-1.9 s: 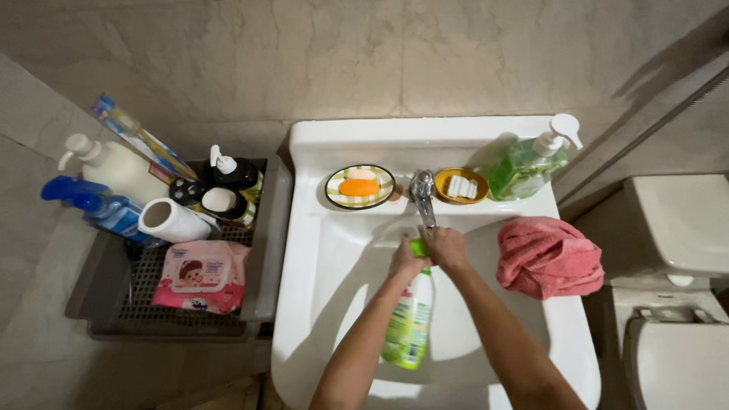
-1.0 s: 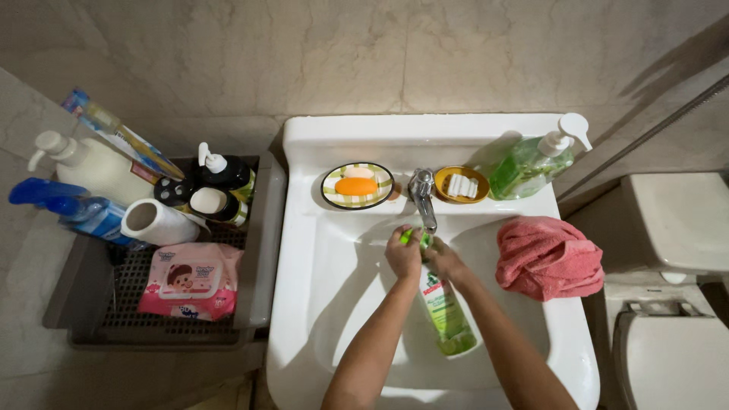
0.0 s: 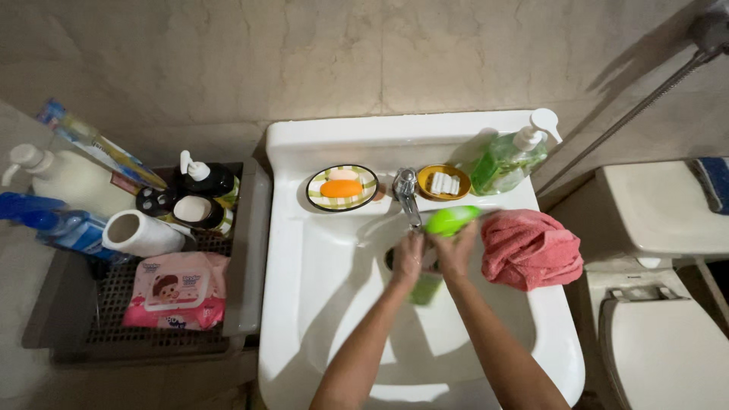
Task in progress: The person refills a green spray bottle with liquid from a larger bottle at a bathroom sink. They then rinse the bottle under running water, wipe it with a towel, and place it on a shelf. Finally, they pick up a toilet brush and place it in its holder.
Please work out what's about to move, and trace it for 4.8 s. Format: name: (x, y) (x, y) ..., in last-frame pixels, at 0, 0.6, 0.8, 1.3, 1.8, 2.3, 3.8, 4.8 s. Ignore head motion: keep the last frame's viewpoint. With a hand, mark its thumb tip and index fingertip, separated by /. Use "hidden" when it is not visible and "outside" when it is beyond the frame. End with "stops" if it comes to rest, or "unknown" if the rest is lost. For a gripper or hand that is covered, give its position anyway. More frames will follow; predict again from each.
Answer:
green and white spray bottle: (433, 262) (445, 245) (445, 267) (426, 296) (445, 299) (409, 281) (393, 280) (424, 282)
left hand: (424, 236)/(420, 233) (400, 231)/(413, 242) (423, 242)/(432, 251) (413, 250)/(421, 247) (429, 228)/(414, 245) (368, 248)/(365, 238) (394, 254)/(394, 242) (370, 246)/(370, 250)
right hand: (429, 233)/(471, 215) (461, 242)/(497, 202) (452, 248)/(459, 220) (423, 253)/(417, 254) (421, 254)/(422, 244) (406, 224)/(406, 226) (399, 168)/(407, 163) (416, 282)/(413, 261)

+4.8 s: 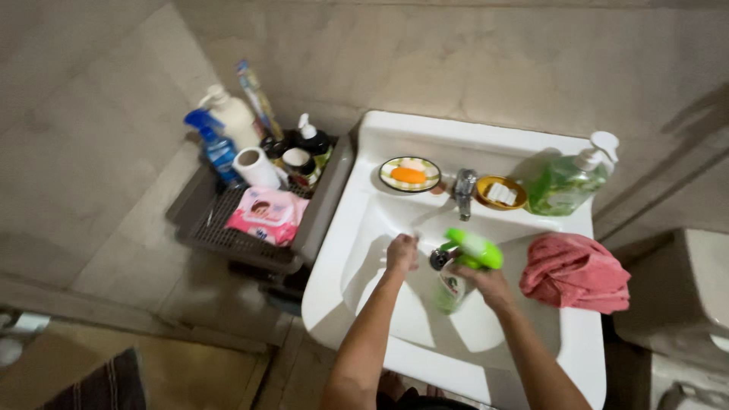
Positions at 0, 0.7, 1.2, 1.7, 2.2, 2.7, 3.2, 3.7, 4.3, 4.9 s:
green and white spray bottle: (458, 273) (471, 267) (565, 238) (600, 232) (572, 222) (588, 232) (574, 239) (542, 248) (394, 287) outside
pink towel: (574, 273) (574, 273) (585, 274) (574, 279) (541, 285) (572, 275) (568, 275) (543, 269) (569, 254) (569, 254)
left hand: (418, 239)/(417, 243) (481, 289)/(462, 254) (560, 253)/(538, 211) (586, 255)/(573, 210) (566, 240)/(546, 201) (553, 219)/(544, 190) (570, 245)/(538, 205) (545, 258)/(513, 224) (419, 283)/(385, 254) outside/(192, 408)
right hand: (450, 269)/(452, 253) (474, 258)/(472, 240) (633, 270)/(645, 264) (573, 252)/(565, 245) (572, 248)/(561, 249) (571, 261)/(557, 238) (556, 239)/(536, 229) (577, 258)/(604, 236) (396, 281)/(422, 221) outside/(207, 382)

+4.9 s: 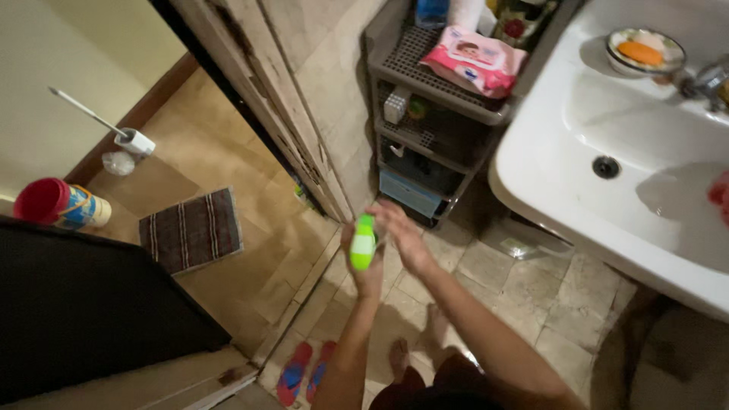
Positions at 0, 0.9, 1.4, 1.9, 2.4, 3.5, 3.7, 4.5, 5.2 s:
green and white spray bottle: (364, 241) (382, 229) (401, 221) (400, 217) (400, 212) (392, 203) stops
left hand: (368, 241)/(356, 225) (376, 240)/(383, 245) (396, 233)/(395, 232) (393, 233)/(393, 232) (394, 224)/(391, 221) (398, 224)/(399, 223) (394, 228)/(397, 231) (388, 229)/(388, 228) (240, 221)/(241, 221)
right hand: (378, 223)/(379, 206) (394, 252)/(394, 253) (402, 237)/(410, 234) (400, 237)/(403, 239) (401, 233)/(404, 230) (394, 224)/(395, 225) (391, 234)/(391, 236) (371, 236)/(380, 225) (249, 217)/(255, 212)

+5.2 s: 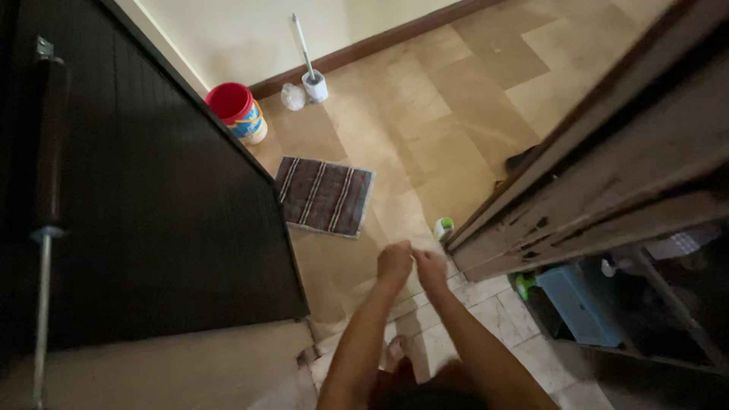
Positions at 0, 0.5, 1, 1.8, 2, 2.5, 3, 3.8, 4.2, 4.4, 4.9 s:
toilet brush with white handle: (304, 51) (304, 51) (304, 51) (304, 51) (304, 51) (302, 52) (309, 61) (305, 53) (301, 49) (305, 55) (289, 53)
white toilet brush holder: (316, 88) (316, 88) (316, 88) (316, 88) (316, 88) (316, 88) (316, 88) (316, 88) (316, 88) (316, 88) (331, 100)
left hand: (408, 252)/(407, 252) (348, 176)/(349, 174) (306, 92)/(306, 93) (306, 47)/(303, 49) (303, 41)/(300, 47) (319, 49)/(320, 55) (312, 58)/(317, 59) (311, 81)/(314, 87) (314, 127)/(318, 133) (315, 135)/(320, 141) (330, 152)/(333, 158)
right hand: (417, 252)/(421, 247) (352, 176)/(347, 177) (310, 97)/(306, 102) (299, 38)/(300, 41) (305, 40)/(308, 36) (309, 52)/(302, 46) (315, 56)/(313, 59) (313, 44)/(311, 46) (308, 37)/(307, 42) (311, 46)/(309, 49) (293, 43)/(294, 46)

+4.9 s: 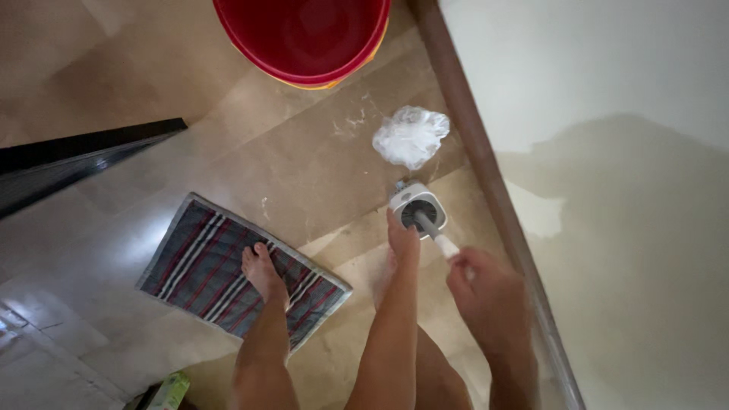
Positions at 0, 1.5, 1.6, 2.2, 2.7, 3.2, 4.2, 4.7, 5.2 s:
toilet brush with white handle: (437, 237) hidden hidden hidden outside outside outside outside outside
white toilet brush holder: (417, 211) outside outside outside outside outside outside outside outside
left hand: (262, 249)/(259, 247) outside outside outside outside outside outside outside outside

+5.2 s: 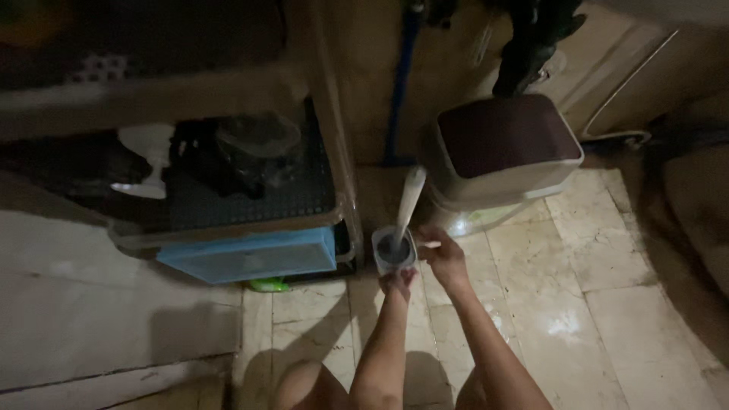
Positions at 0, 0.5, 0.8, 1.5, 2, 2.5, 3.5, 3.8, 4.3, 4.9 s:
toilet brush with white handle: (406, 211) (407, 187) (404, 173) (392, 141) (389, 132) hidden hidden hidden hidden hidden
white toilet brush holder: (394, 251) (391, 233) (390, 221) (384, 202) (384, 197) hidden hidden hidden hidden hidden
left hand: (394, 263)/(397, 261) (382, 253)/(381, 249) (383, 242)/(382, 235) (381, 222)/(380, 214) (393, 255)/(396, 250) (448, 406)/(438, 389) outside outside outside outside
right hand: (422, 253)/(421, 233) (402, 254)/(402, 244) (389, 243)/(387, 237) (388, 228)/(390, 218) (406, 243)/(405, 240) (450, 361)/(452, 359) outside outside outside outside

